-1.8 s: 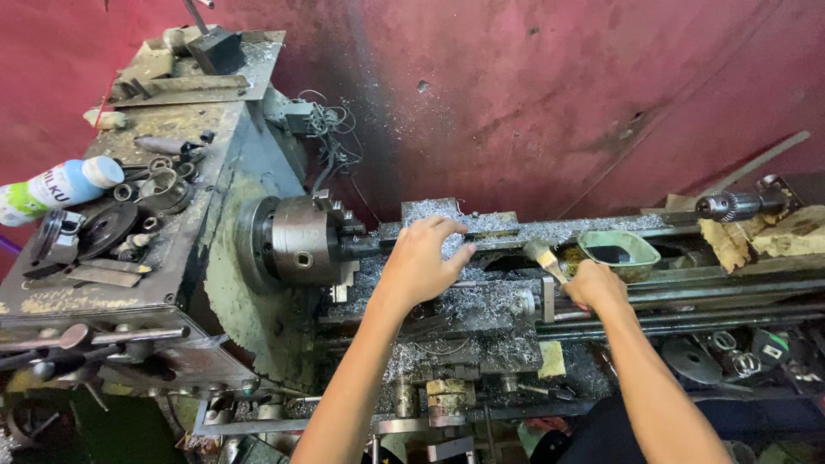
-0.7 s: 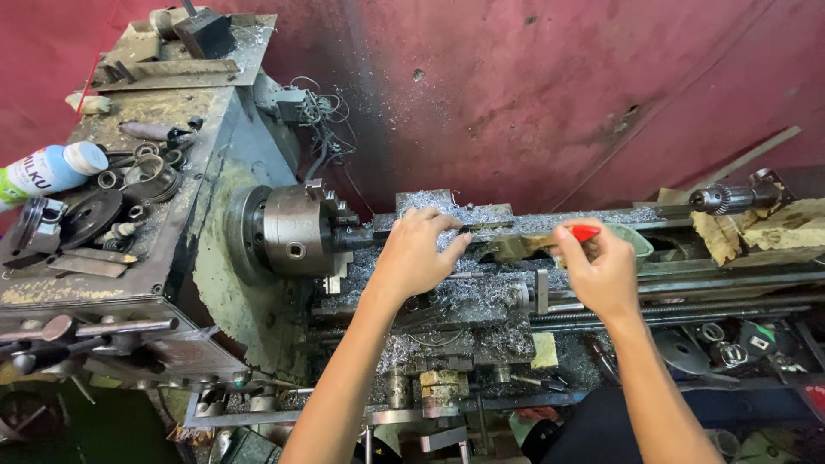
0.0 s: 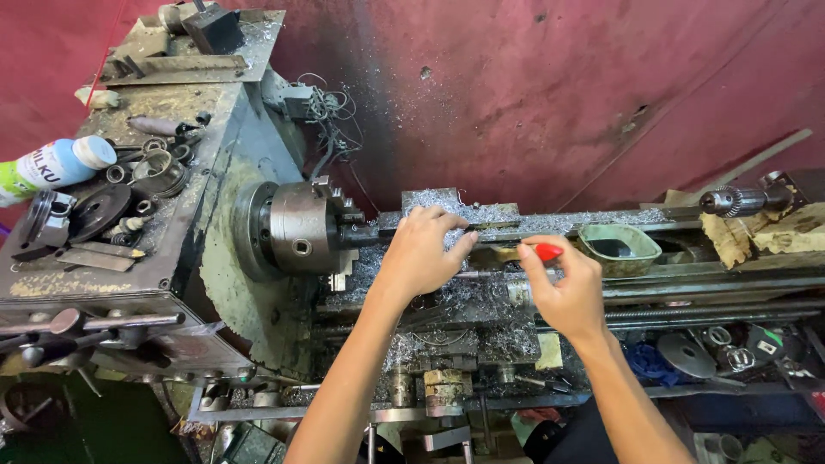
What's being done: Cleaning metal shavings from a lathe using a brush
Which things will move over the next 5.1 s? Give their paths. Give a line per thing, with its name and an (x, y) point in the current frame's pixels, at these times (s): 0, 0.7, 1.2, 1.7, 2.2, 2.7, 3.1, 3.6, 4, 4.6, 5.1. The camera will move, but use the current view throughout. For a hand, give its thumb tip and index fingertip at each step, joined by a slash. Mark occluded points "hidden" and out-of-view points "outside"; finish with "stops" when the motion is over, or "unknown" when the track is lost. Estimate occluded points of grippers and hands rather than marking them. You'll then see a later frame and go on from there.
paintbrush with red-tipped wooden handle: (512, 254) (535, 236) (530, 241) (533, 239) (536, 241) (536, 242) (531, 250) stops
right hand: (522, 248)/(522, 245) (559, 226)/(557, 230) (545, 234)/(543, 236) (545, 233)/(544, 235) (559, 232)/(559, 234) (551, 236)/(551, 236) stops

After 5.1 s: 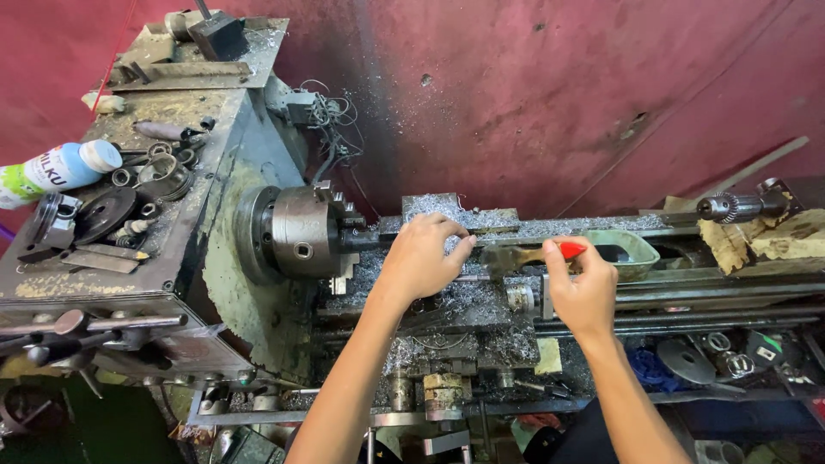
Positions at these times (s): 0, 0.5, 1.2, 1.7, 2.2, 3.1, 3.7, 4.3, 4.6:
paintbrush with red-tipped wooden handle: (531, 255) (533, 252) (528, 261) (529, 262) (527, 265) (533, 257) (533, 264) (558, 318) (534, 294)
left hand: (471, 241)/(466, 241) (470, 241)/(466, 241) (471, 241)/(467, 241) (470, 241)/(466, 241) (469, 241)/(465, 242) (462, 243)/(463, 243) stops
right hand: (548, 245)/(549, 246) (548, 244)/(551, 243) (540, 249)/(543, 249) (541, 251)/(543, 251) (540, 254)/(542, 254) (549, 254)/(551, 252) (550, 263)/(549, 260) (579, 326)/(577, 319) (552, 301)/(548, 292)

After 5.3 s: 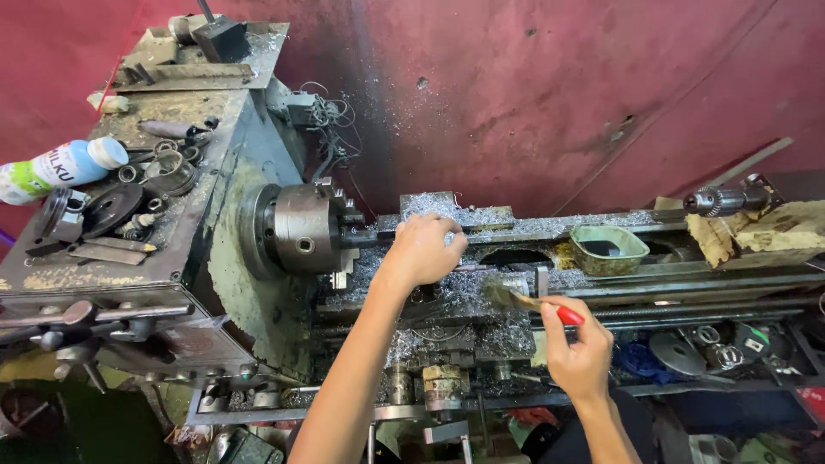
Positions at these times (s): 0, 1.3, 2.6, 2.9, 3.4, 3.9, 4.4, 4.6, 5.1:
paintbrush with red-tipped wooden handle: (531, 303) (551, 317) (534, 340) (506, 358) (546, 348) (529, 349) (519, 342) (534, 348) (559, 343)
left hand: (461, 235)/(459, 236) (462, 236)/(459, 233) (463, 234)/(453, 232) (461, 235)/(452, 234) (460, 236)/(453, 230) (483, 234)/(468, 237) (488, 267)/(442, 275) stops
right hand: (550, 309)/(544, 303) (573, 328)/(572, 316) (549, 358)/(547, 344) (516, 379)/(516, 361) (556, 369)/(556, 353) (535, 361)/(533, 350) (529, 359)/(527, 344) (546, 366)/(545, 354) (568, 356)/(568, 345)

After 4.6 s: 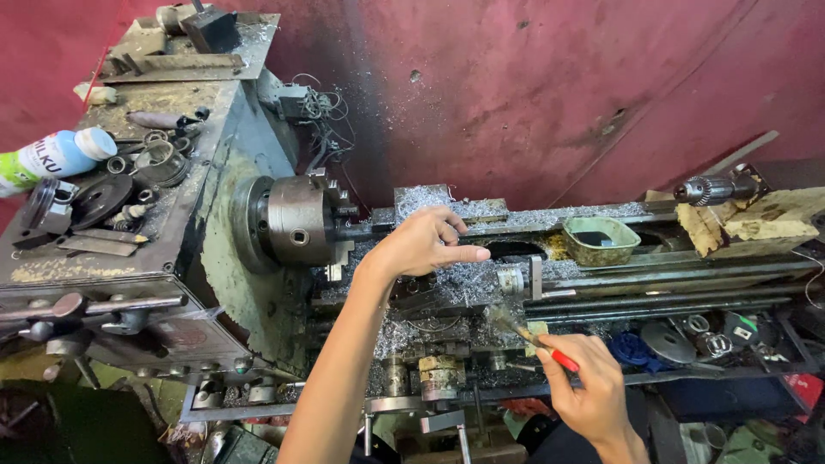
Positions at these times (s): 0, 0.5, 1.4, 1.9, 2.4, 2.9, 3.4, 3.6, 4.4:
paintbrush with red-tipped wooden handle: (528, 336) (553, 332) (537, 325) (530, 316) (540, 320) (540, 322) (534, 321) (555, 325) (556, 338)
left hand: (482, 258)/(439, 264) (483, 257)/(437, 268) (484, 256)/(448, 270) (484, 254)/(447, 270) (484, 255)/(444, 269) (476, 263)/(455, 264) (477, 260)/(456, 263) (477, 258)/(460, 264) (478, 258)/(444, 276)
right hand: (540, 354)/(540, 343) (562, 344)/(561, 333) (548, 332)/(548, 324) (541, 321)/(539, 315) (552, 327)/(548, 320) (553, 330)/(548, 322) (551, 328)/(547, 322) (568, 332)/(567, 324) (568, 354)/(569, 339)

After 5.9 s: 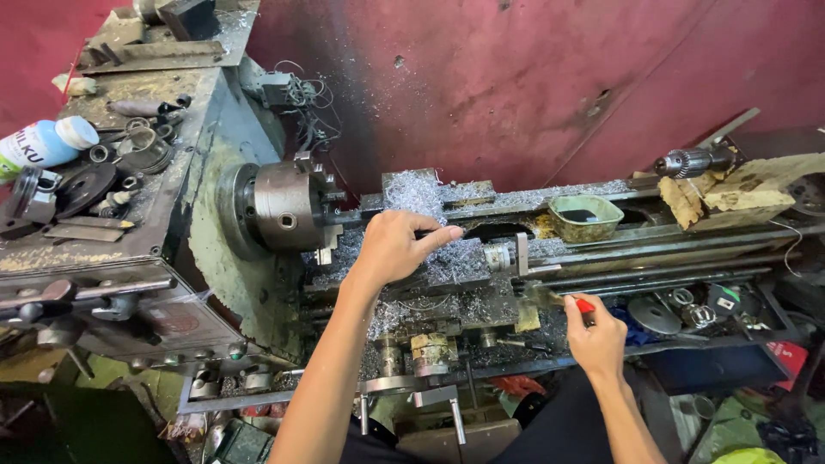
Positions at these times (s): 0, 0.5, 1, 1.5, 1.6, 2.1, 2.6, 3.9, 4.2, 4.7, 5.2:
paintbrush with red-tipped wooden handle: (557, 300) (560, 306) (568, 304) (567, 315) (565, 310) (570, 312) (576, 308) (574, 304) (564, 301) (554, 312) (567, 310)
right hand: (570, 302)/(571, 301) (571, 305)/(571, 304) (580, 304)/(580, 304) (578, 315)/(580, 314) (577, 310)/(578, 309) (582, 312)/(582, 312) (583, 310)/(586, 308) (584, 302)/(586, 303) (583, 300)/(581, 299) (563, 310)/(562, 308) (577, 306)/(578, 307)

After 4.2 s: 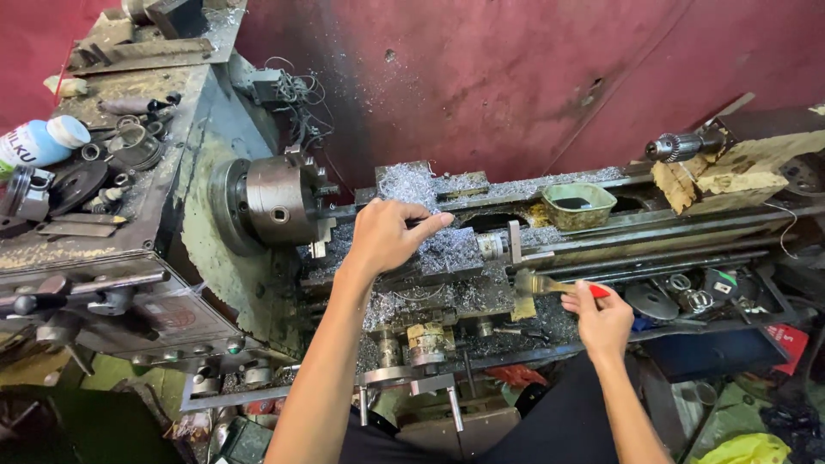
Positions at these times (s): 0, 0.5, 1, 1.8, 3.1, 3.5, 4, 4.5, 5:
paintbrush with red-tipped wooden handle: (559, 287) (549, 299) (562, 296) (552, 302) (548, 297) (565, 290) (562, 302) (553, 304) (563, 302)
right hand: (577, 286)/(576, 286) (558, 297)/(557, 295) (572, 292)/(573, 293) (563, 294)/(561, 296) (559, 293)/(555, 292) (573, 292)/(575, 289) (565, 300)/(568, 302) (567, 299)/(566, 299) (585, 296)/(582, 298)

